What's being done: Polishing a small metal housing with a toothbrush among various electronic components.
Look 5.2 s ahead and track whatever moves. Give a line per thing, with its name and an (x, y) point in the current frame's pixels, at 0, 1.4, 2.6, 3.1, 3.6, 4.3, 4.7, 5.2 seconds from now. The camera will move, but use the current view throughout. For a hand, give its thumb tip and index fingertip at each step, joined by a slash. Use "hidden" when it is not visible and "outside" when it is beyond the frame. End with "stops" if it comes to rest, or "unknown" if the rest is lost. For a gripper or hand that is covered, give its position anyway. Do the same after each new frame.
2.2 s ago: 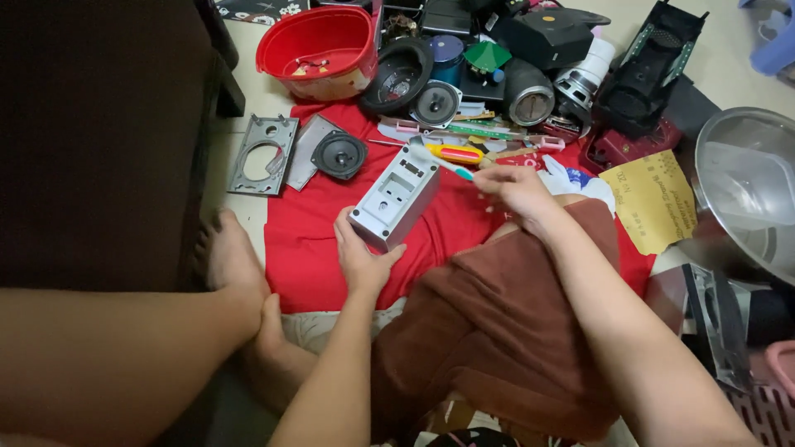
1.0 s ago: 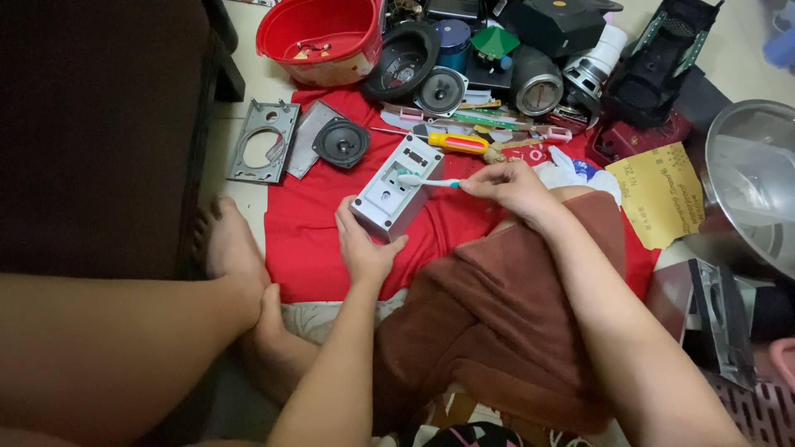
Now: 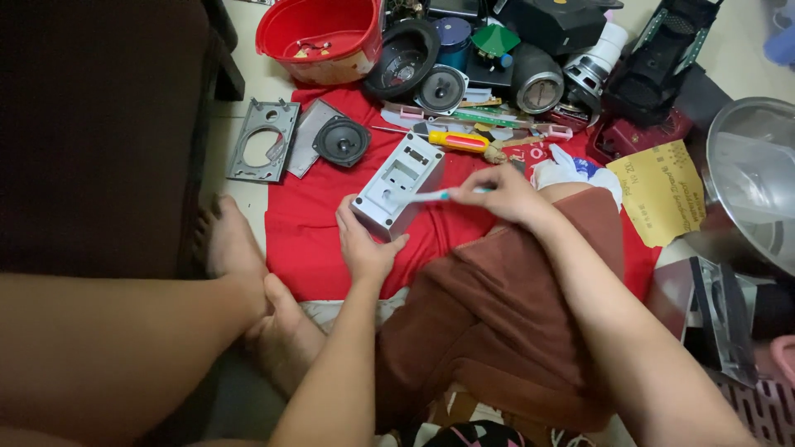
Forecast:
white and teal toothbrush: (440, 196) (442, 187) (443, 183) (446, 178) (448, 172) (431, 209) (440, 171) (443, 173)
right hand: (453, 200)/(458, 197) (455, 201)/(464, 200) (458, 189)/(475, 198) (460, 182)/(481, 197) (461, 174)/(484, 194) (441, 207)/(469, 213) (453, 174)/(474, 190) (456, 173)/(475, 191)

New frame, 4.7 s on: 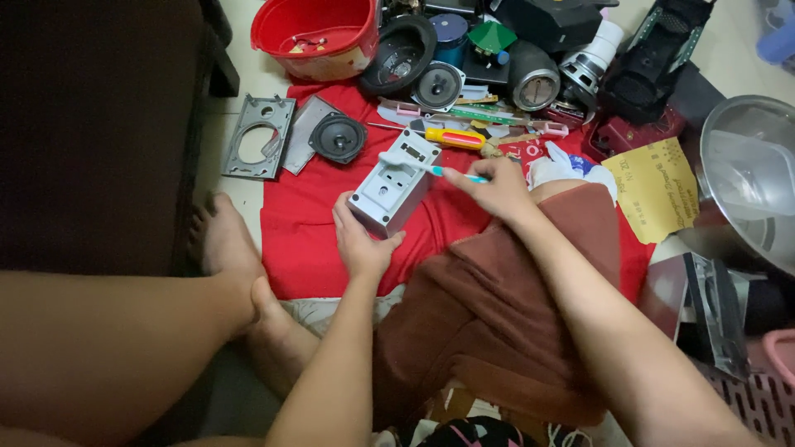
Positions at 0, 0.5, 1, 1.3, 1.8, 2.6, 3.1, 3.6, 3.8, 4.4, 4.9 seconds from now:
silver speaker housing: (395, 184) (395, 184) (394, 183) (395, 186) (393, 186) (396, 184) (409, 178) (456, 173) (453, 172) (430, 187) (454, 174)
white and teal toothbrush: (435, 170) (437, 171) (437, 179) (449, 166) (442, 180) (569, 91) (680, 175) (592, 158) stops
brown towel: (497, 312) (497, 312) (497, 312) (497, 312) (497, 312) (497, 312) (497, 312) (526, 307) (534, 310) (460, 249) (463, 270)
left hand: (404, 237)/(354, 194) (405, 238)/(355, 194) (404, 238)/(353, 195) (404, 239)/(354, 196) (404, 239)/(354, 196) (407, 237)/(356, 195) (417, 232)/(371, 191) (453, 231)/(412, 175) (454, 229)/(414, 175) (447, 207)/(424, 169) (456, 220)/(432, 149)
right hand: (448, 173)/(469, 189) (451, 172)/(470, 189) (449, 185)/(466, 196) (457, 168)/(476, 188) (458, 183)/(476, 195) (589, 135)/(580, 141) (658, 200)/(652, 190) (620, 187)/(630, 194) (597, 200)/(617, 239) (447, 188)/(443, 171) (500, 154)/(487, 147)

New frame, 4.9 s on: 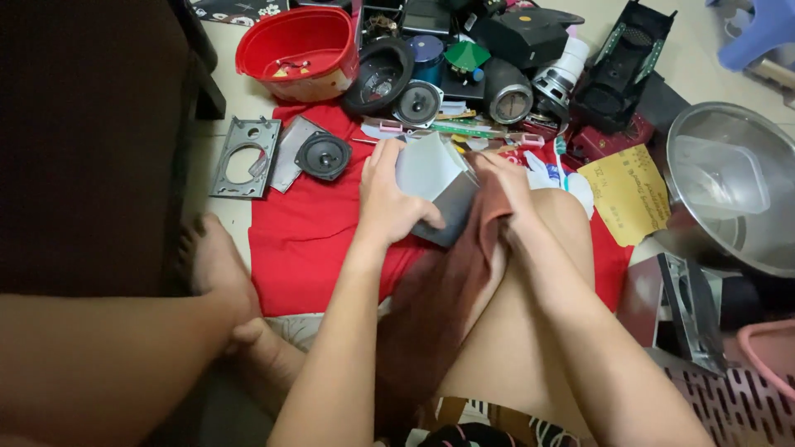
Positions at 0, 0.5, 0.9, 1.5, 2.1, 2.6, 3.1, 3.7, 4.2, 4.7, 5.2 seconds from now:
silver speaker housing: (437, 184) (441, 129) (444, 142) (415, 148) (420, 149) (423, 171) (437, 156) (423, 147) (416, 150) (412, 139) (404, 144)
brown towel: (450, 276) (450, 257) (451, 267) (435, 265) (434, 250) (459, 224) (454, 259) (450, 241) (450, 247) (461, 216) (442, 262)
left hand: (441, 227)/(415, 160) (420, 166)/(404, 153) (465, 147)/(434, 176) (437, 147)/(426, 174) (403, 139)/(411, 163) (399, 178)/(417, 188) (426, 155)/(428, 166) (403, 156)/(422, 170) (390, 148)/(418, 172) (402, 141)/(415, 155) (389, 149)/(404, 174)
right hand: (480, 164)/(467, 158) (530, 158)/(522, 154) (490, 100)/(461, 123) (405, 163)/(427, 196) (422, 206)/(428, 189) (474, 131)/(516, 134) (440, 171)/(462, 158) (445, 178)/(437, 156) (452, 208)/(436, 193) (458, 132)/(460, 91) (413, 198)/(400, 177)

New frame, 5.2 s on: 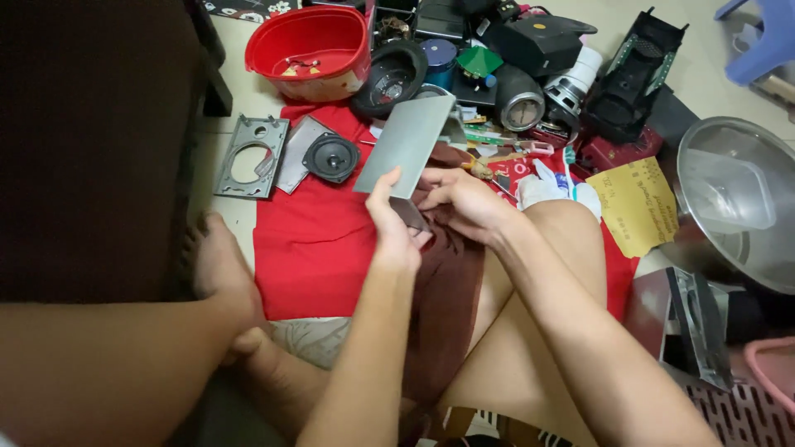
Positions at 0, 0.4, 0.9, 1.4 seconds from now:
silver speaker housing: (407, 151) (404, 156) (426, 202) (420, 214)
brown towel: (443, 273) (451, 270) (520, 297) (512, 304)
left hand: (393, 158)/(406, 182) (408, 170)/(387, 170) (411, 236)/(385, 199) (404, 265)/(380, 208)
right hand: (417, 208)/(403, 187) (522, 228)/(541, 210) (700, 316)/(702, 298) (571, 368)/(576, 362)

